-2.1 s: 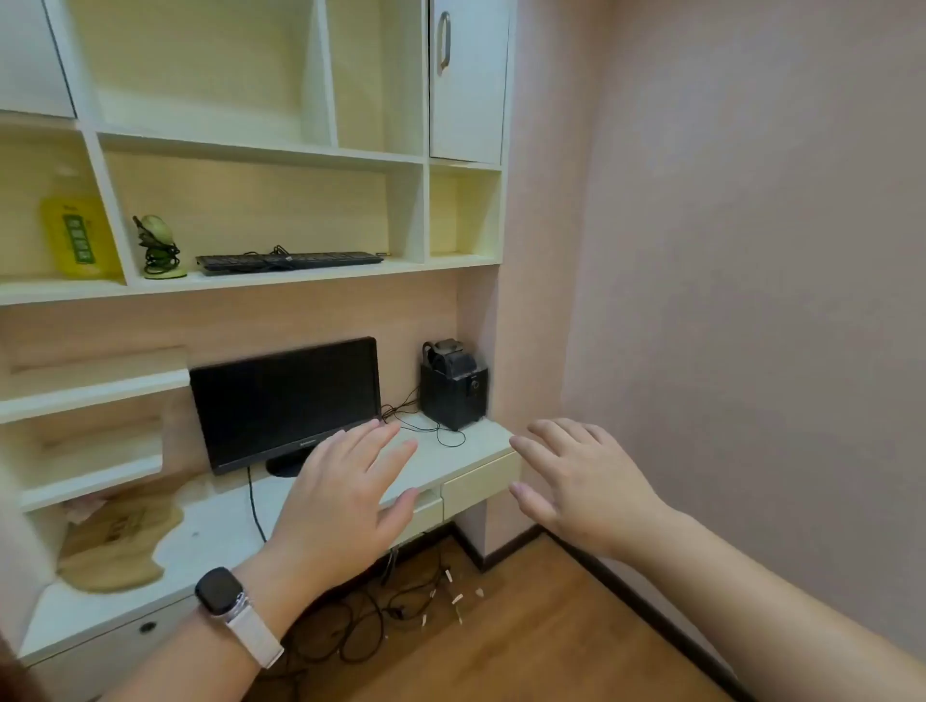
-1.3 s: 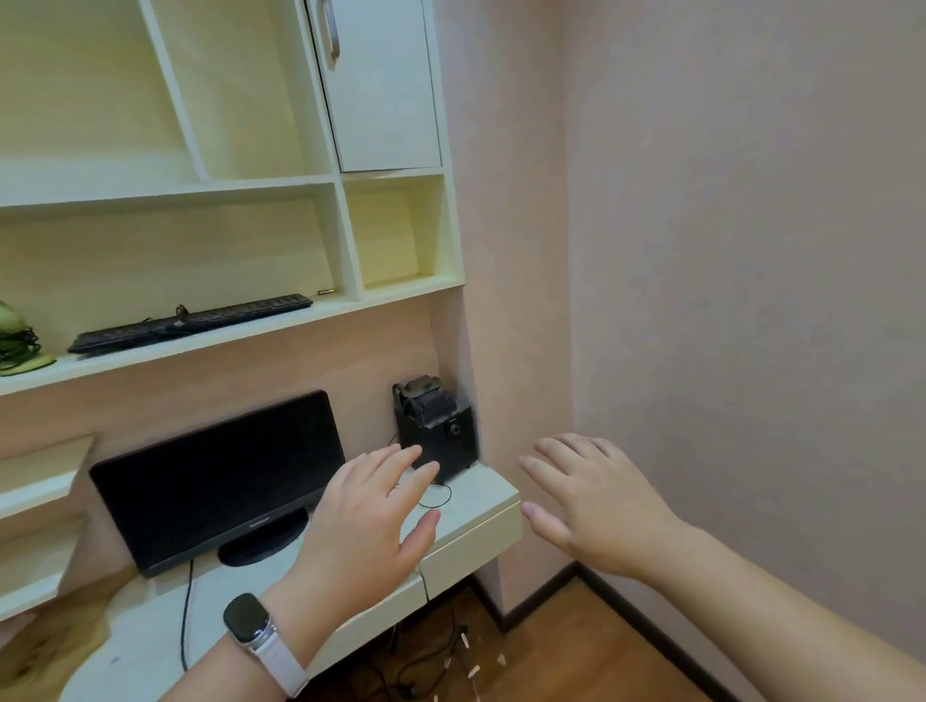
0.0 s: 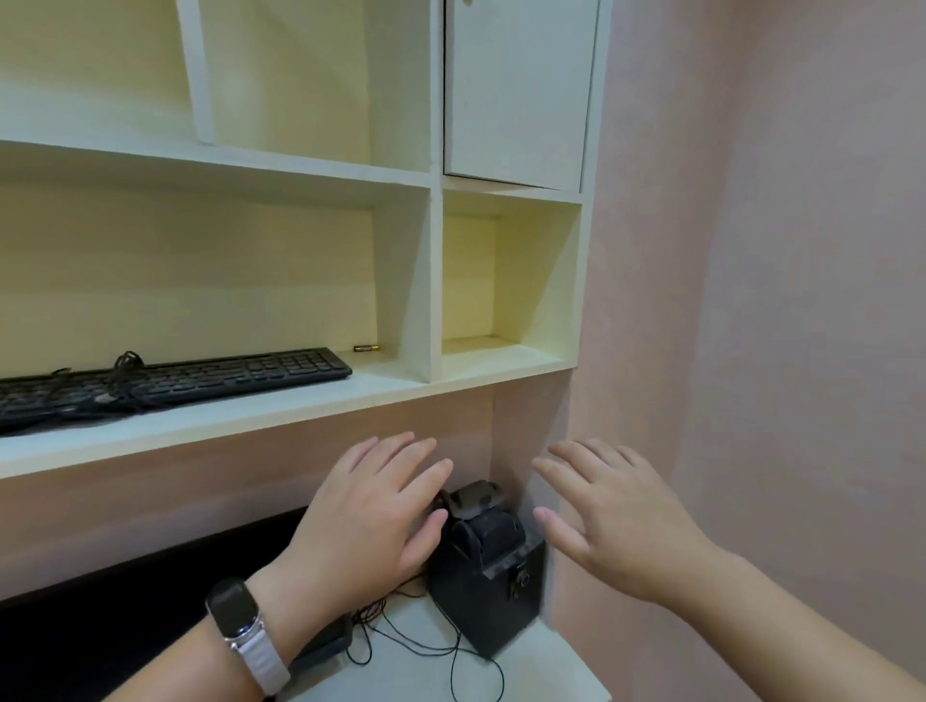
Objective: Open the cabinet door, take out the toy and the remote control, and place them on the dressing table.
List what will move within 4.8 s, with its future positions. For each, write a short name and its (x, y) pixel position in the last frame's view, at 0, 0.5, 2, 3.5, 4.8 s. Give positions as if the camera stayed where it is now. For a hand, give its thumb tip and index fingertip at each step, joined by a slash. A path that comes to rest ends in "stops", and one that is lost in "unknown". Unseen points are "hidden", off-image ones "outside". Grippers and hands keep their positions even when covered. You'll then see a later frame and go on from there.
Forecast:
white cabinet door with metal handle: (521, 87) (521, 87) (533, 12) (703, 14) (700, 64)
white and purple toy bubble gun: hidden hidden hidden (510, 136) (478, 134)
left hand: (434, 515)/(439, 471) (476, 368)/(471, 338) (445, 246)/(458, 215) (501, 237)/(513, 211) (461, 141)/(472, 140)
right hand: (542, 510)/(546, 472) (553, 365)/(549, 340) (470, 172)/(460, 139) (666, 176)/(669, 171) (471, 156)/(489, 136)

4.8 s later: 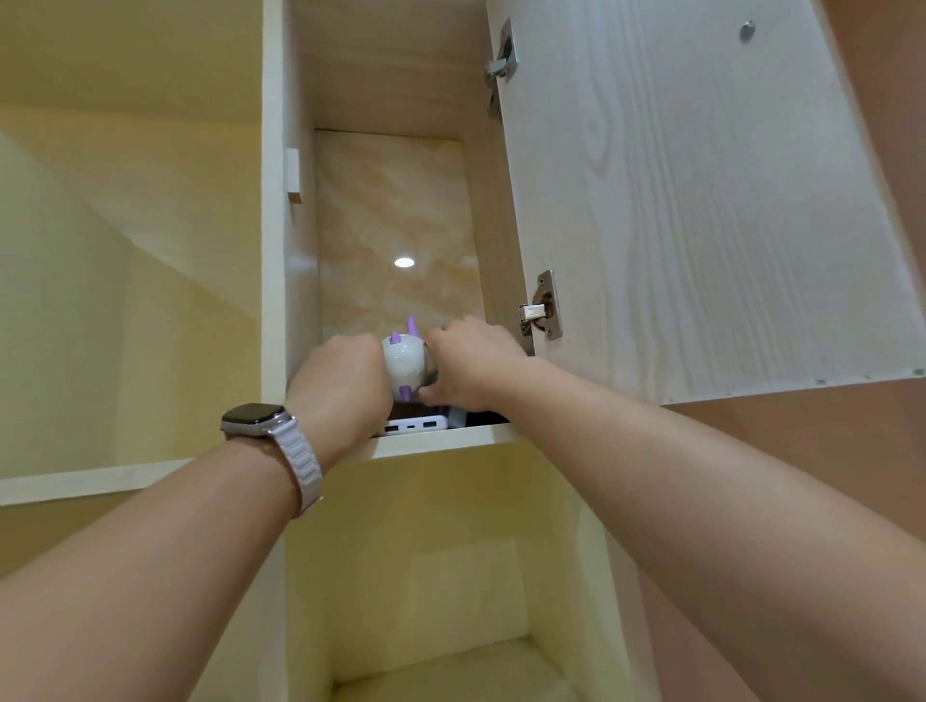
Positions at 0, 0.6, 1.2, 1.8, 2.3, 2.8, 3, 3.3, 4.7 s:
white and purple toy bubble gun: (407, 360) (401, 292) (510, 302) (514, 577) outside hidden hidden hidden hidden
red and white remote control: hidden (345, 392) (306, 418) outside outside hidden hidden hidden hidden
left hand: (366, 378)/(373, 376) (328, 395)/(317, 380) (313, 462)/(282, 439) outside outside unknown
right hand: (405, 388)/(436, 355) (411, 325)/(448, 318) (513, 367)/(540, 376) (559, 667)/(571, 690) unknown

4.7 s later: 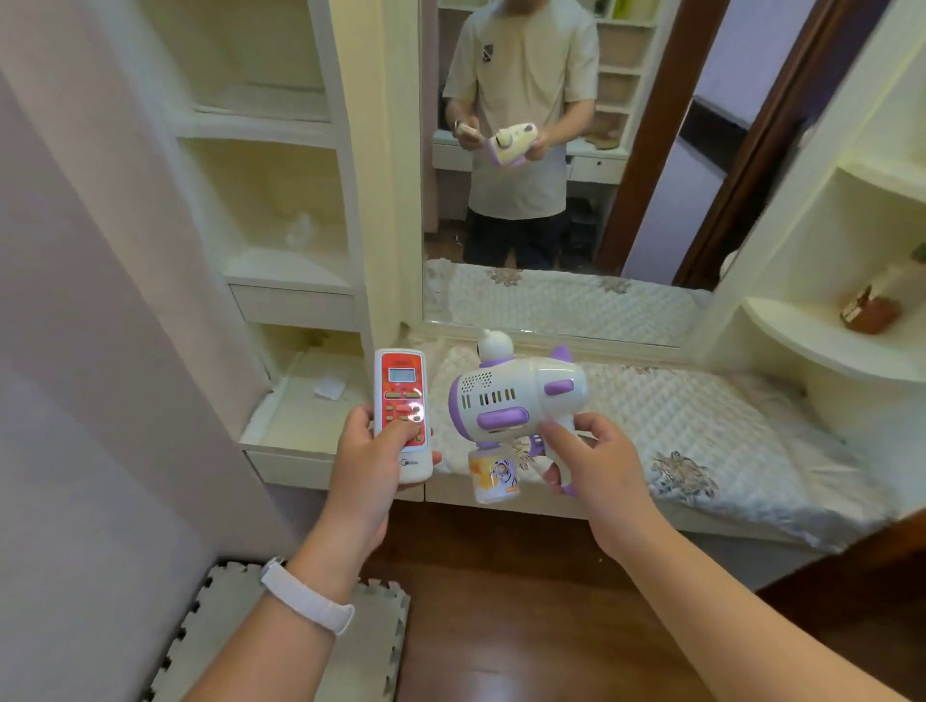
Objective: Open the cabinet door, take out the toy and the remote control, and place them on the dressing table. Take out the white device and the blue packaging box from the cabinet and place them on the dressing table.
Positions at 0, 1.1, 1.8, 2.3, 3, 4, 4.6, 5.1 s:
white and purple toy bubble gun: (515, 400) (509, 334) (480, 341) (476, 345) (474, 344) (474, 344) hidden hidden
red and white remote control: (402, 412) (444, 344) (427, 363) (430, 360) (428, 365) (428, 365) hidden hidden
left hand: (414, 423)/(407, 405) (456, 342)/(450, 336) (434, 361)/(434, 356) (437, 360)/(436, 354) (445, 364)/(435, 349) (445, 475)/(408, 467) unknown
right hand: (541, 421)/(547, 424) (528, 334)/(532, 341) (493, 348)/(494, 352) (488, 351)/(488, 363) (502, 351)/(503, 349) (474, 423)/(442, 411) outside unknown

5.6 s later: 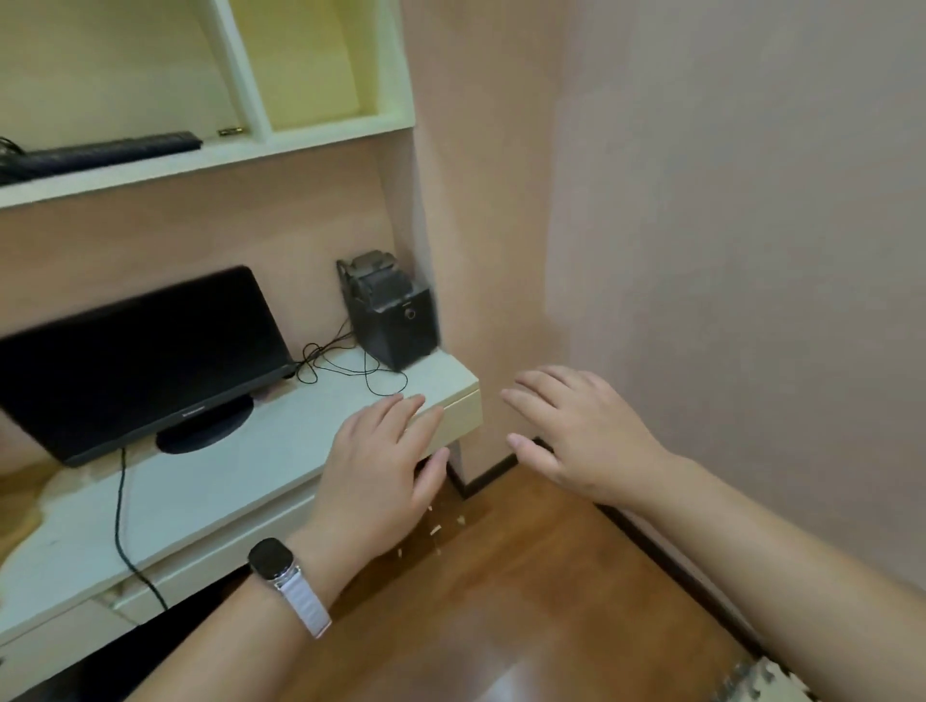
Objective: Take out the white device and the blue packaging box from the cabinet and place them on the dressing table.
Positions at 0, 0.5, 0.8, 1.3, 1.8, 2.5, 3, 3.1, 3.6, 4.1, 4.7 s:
white power bank: hidden hidden hidden hidden outside outside outside outside outside outside (320, 91)
light blue packaging box: hidden hidden hidden outside outside outside outside outside outside outside (400, 66)
left hand: (439, 450)/(431, 415) (419, 344)/(409, 322) (380, 288)/(374, 270) (316, 199)/(313, 182) (293, 72)/(285, 54) outside outside outside outside outside (325, 87)/(325, 79)
right hand: (515, 434)/(515, 398) (479, 318)/(473, 292) (434, 268)/(435, 249) (364, 187)/(372, 171) (328, 48)/(332, 31) outside outside outside outside outside (394, 96)/(393, 86)

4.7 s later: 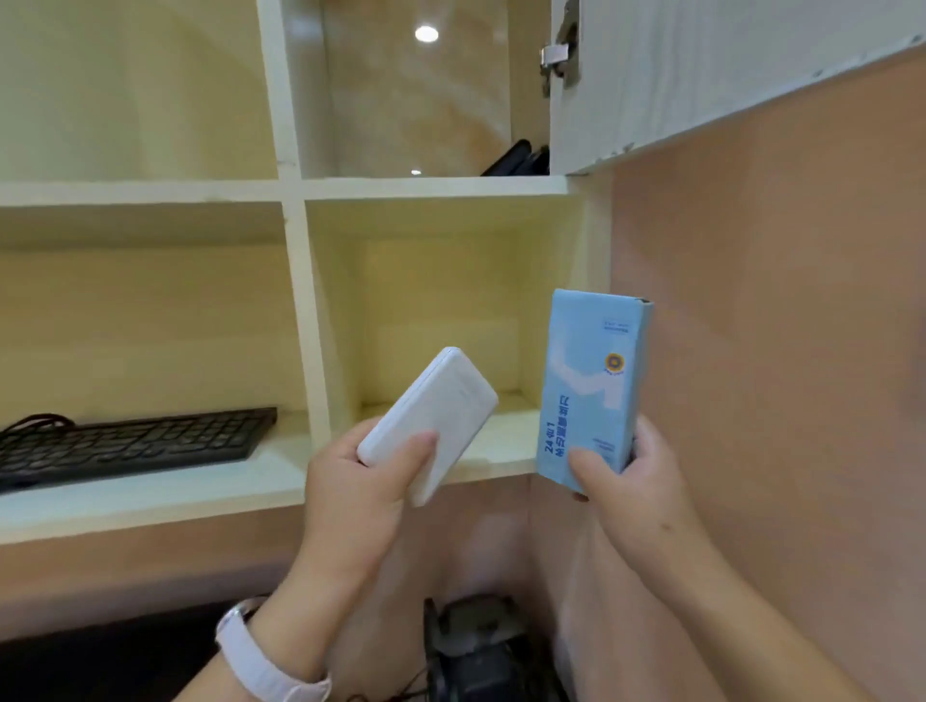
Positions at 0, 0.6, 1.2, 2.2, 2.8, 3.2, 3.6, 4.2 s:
white power bank: (430, 424) (435, 664) outside hidden hidden hidden hidden hidden
light blue packaging box: (592, 391) (586, 628) outside hidden hidden hidden hidden hidden
left hand: (431, 433)/(431, 424) (417, 673)/(427, 648) outside unknown
right hand: (569, 455)/(571, 434) (563, 701)/(565, 651) outside unknown

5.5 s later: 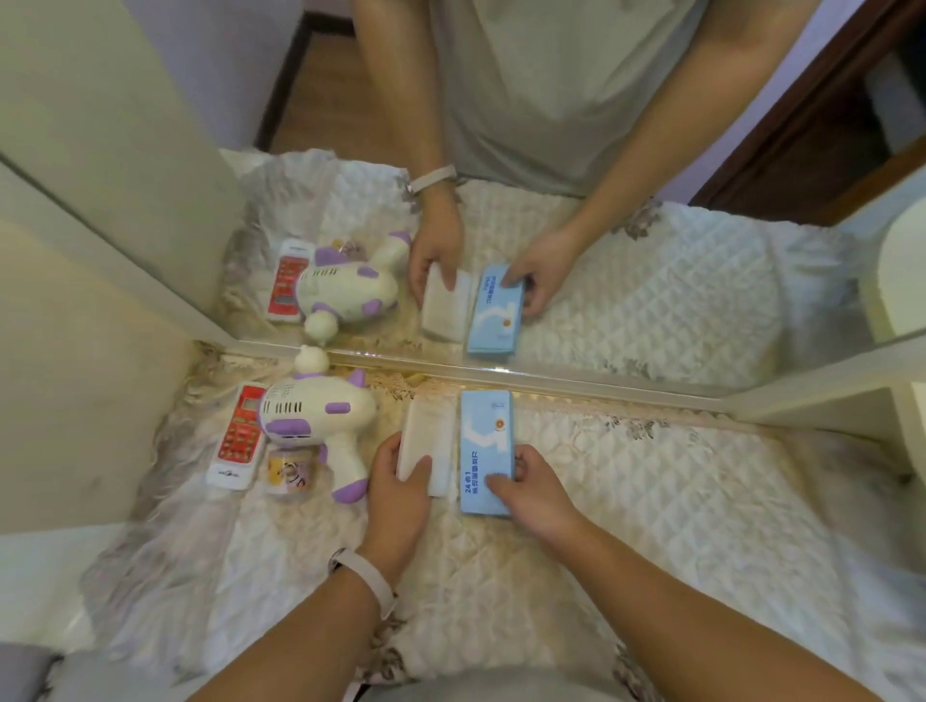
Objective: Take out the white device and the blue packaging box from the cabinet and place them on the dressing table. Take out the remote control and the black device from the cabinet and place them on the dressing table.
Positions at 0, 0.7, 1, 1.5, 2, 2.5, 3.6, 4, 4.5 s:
left hand: (425, 460)/(410, 435) (437, 494)/(425, 454) (470, 550)/(445, 507) outside outside unknown
right hand: (490, 477)/(499, 456) (515, 487)/(518, 454) (539, 528)/(530, 480) outside/(462, 647) outside unknown

